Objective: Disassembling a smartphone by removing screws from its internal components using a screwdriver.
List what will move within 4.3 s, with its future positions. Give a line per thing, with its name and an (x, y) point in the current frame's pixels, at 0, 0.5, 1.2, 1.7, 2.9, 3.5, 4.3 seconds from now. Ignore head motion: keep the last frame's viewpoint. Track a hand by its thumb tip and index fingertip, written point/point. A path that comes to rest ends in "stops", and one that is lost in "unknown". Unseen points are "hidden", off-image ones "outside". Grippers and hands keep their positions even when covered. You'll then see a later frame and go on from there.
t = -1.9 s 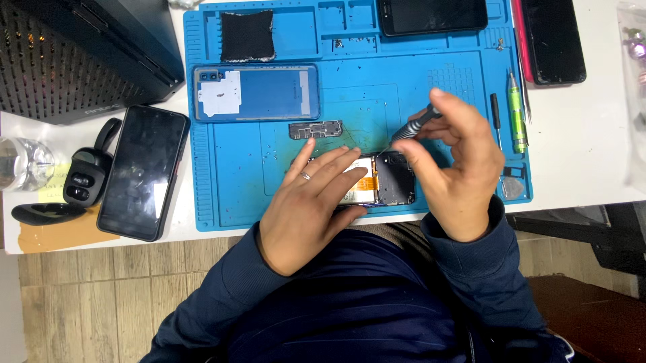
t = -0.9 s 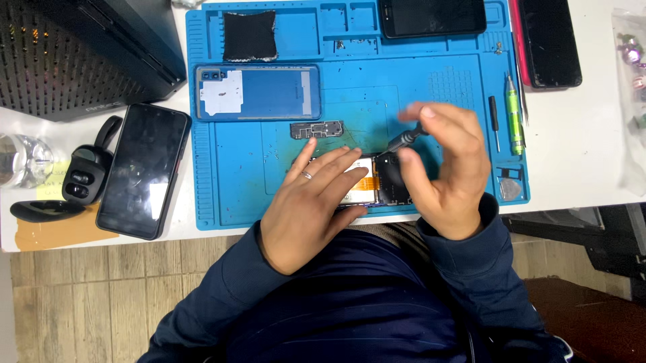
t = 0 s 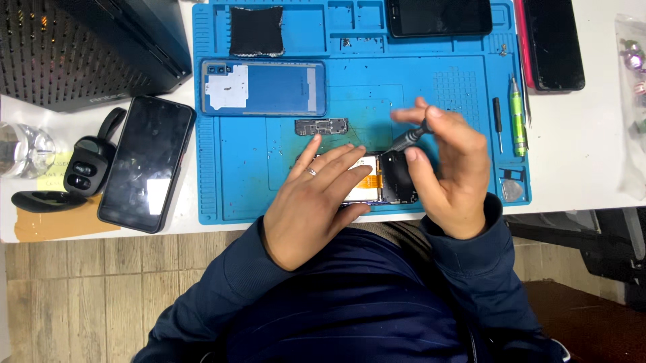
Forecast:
dark gray precision screwdriver: (407, 139) (410, 138) (409, 141) (420, 135) (403, 145) (451, 103) (462, 112)
right hand: (411, 147)/(428, 118) (398, 149)/(440, 114) (409, 150)/(433, 121) (408, 143)/(452, 113) (407, 152)/(420, 128) (436, 108)/(486, 71) (451, 114)/(509, 82)

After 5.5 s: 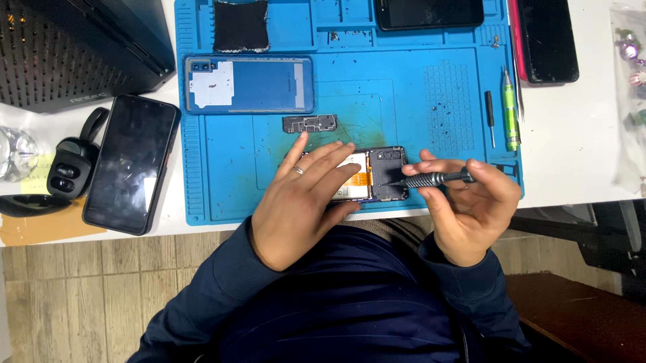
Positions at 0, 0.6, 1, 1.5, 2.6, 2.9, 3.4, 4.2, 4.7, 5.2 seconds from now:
dark gray precision screwdriver: (428, 179) (430, 177) (431, 176) (430, 176) (426, 178) (415, 183) (408, 180) (413, 177) stops
right hand: (422, 188)/(471, 169) (424, 186)/(479, 163) (425, 184)/(480, 161) (424, 186)/(477, 163) (421, 188)/(469, 166) (413, 190)/(452, 174) (415, 186)/(436, 166) (439, 197)/(447, 162) (435, 196)/(447, 162) (428, 190)/(446, 168)

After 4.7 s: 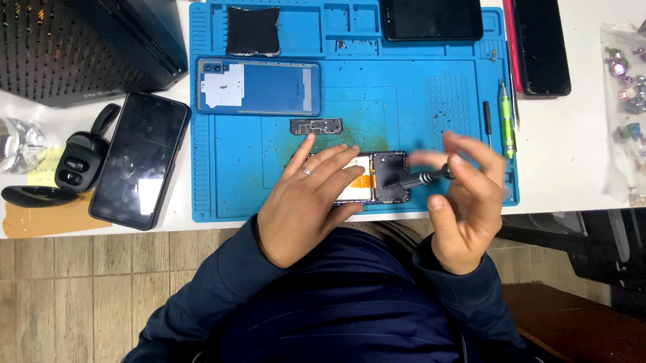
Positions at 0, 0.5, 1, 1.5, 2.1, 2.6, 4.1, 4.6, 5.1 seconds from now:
dark gray precision screwdriver: (420, 179) (421, 181) (420, 181) (420, 181) (417, 183) (473, 132) (466, 143) (463, 154) (460, 153)
right hand: (438, 196)/(451, 163) (432, 190)/(450, 169) (420, 187)/(459, 167) (420, 186)/(458, 166) (413, 189)/(453, 171) (458, 134)/(523, 106) (456, 149)/(511, 114) (459, 157)/(509, 129) (457, 157)/(508, 128)

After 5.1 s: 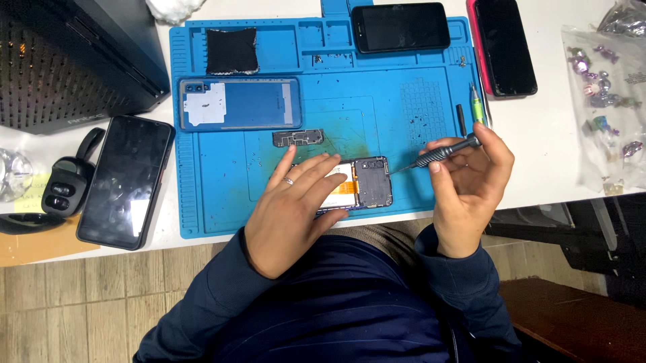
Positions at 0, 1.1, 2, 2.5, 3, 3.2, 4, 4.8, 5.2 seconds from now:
dark gray precision screwdriver: (436, 155) (433, 157) (419, 168) (420, 167) (424, 161) (425, 161) (426, 166) (424, 165) (430, 161)
right hand: (433, 159)/(477, 129) (431, 160)/(472, 130) (418, 173)/(448, 153) (415, 170)/(450, 153) (432, 164)/(454, 141) (423, 167)/(457, 143) (414, 170)/(458, 152) (423, 170)/(456, 148) (426, 166)/(467, 139)

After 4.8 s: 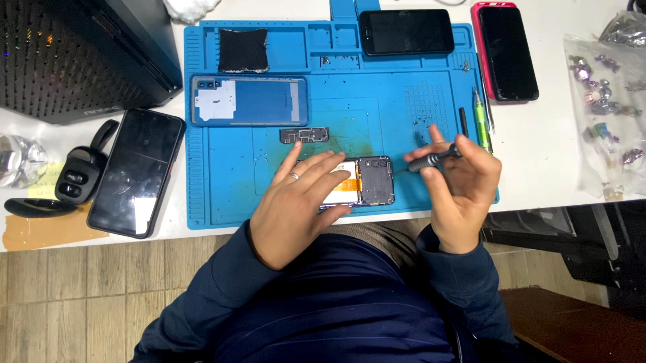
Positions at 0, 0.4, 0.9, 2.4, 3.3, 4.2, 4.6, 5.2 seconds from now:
dark gray precision screwdriver: (426, 161) (432, 158) (430, 159) (418, 161) (427, 163) (400, 112) (380, 91) (403, 102)
right hand: (425, 166)/(457, 144) (428, 162)/(468, 136) (423, 165)/(464, 138) (419, 170)/(443, 140) (445, 177)/(463, 145) (392, 120)/(429, 85) (377, 98)/(403, 63) (394, 106)/(439, 75)

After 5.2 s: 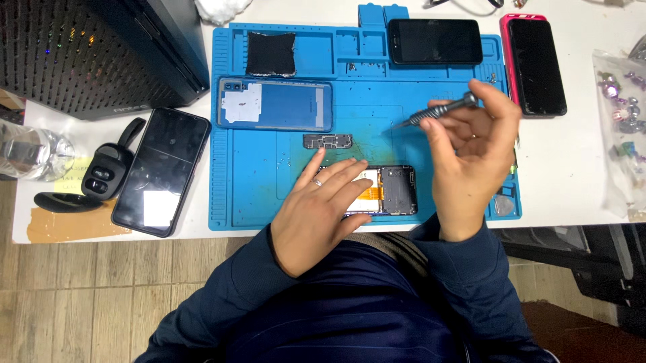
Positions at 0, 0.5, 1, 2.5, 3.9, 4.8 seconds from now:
dark gray precision screwdriver: (434, 113) (441, 185) (436, 189) (436, 192) (435, 196) (433, 198)
right hand: (424, 117)/(474, 88) (440, 187)/(488, 163) (435, 192)/(478, 166) (435, 196)/(477, 172) (435, 202)/(477, 178) (434, 203)/(475, 181)

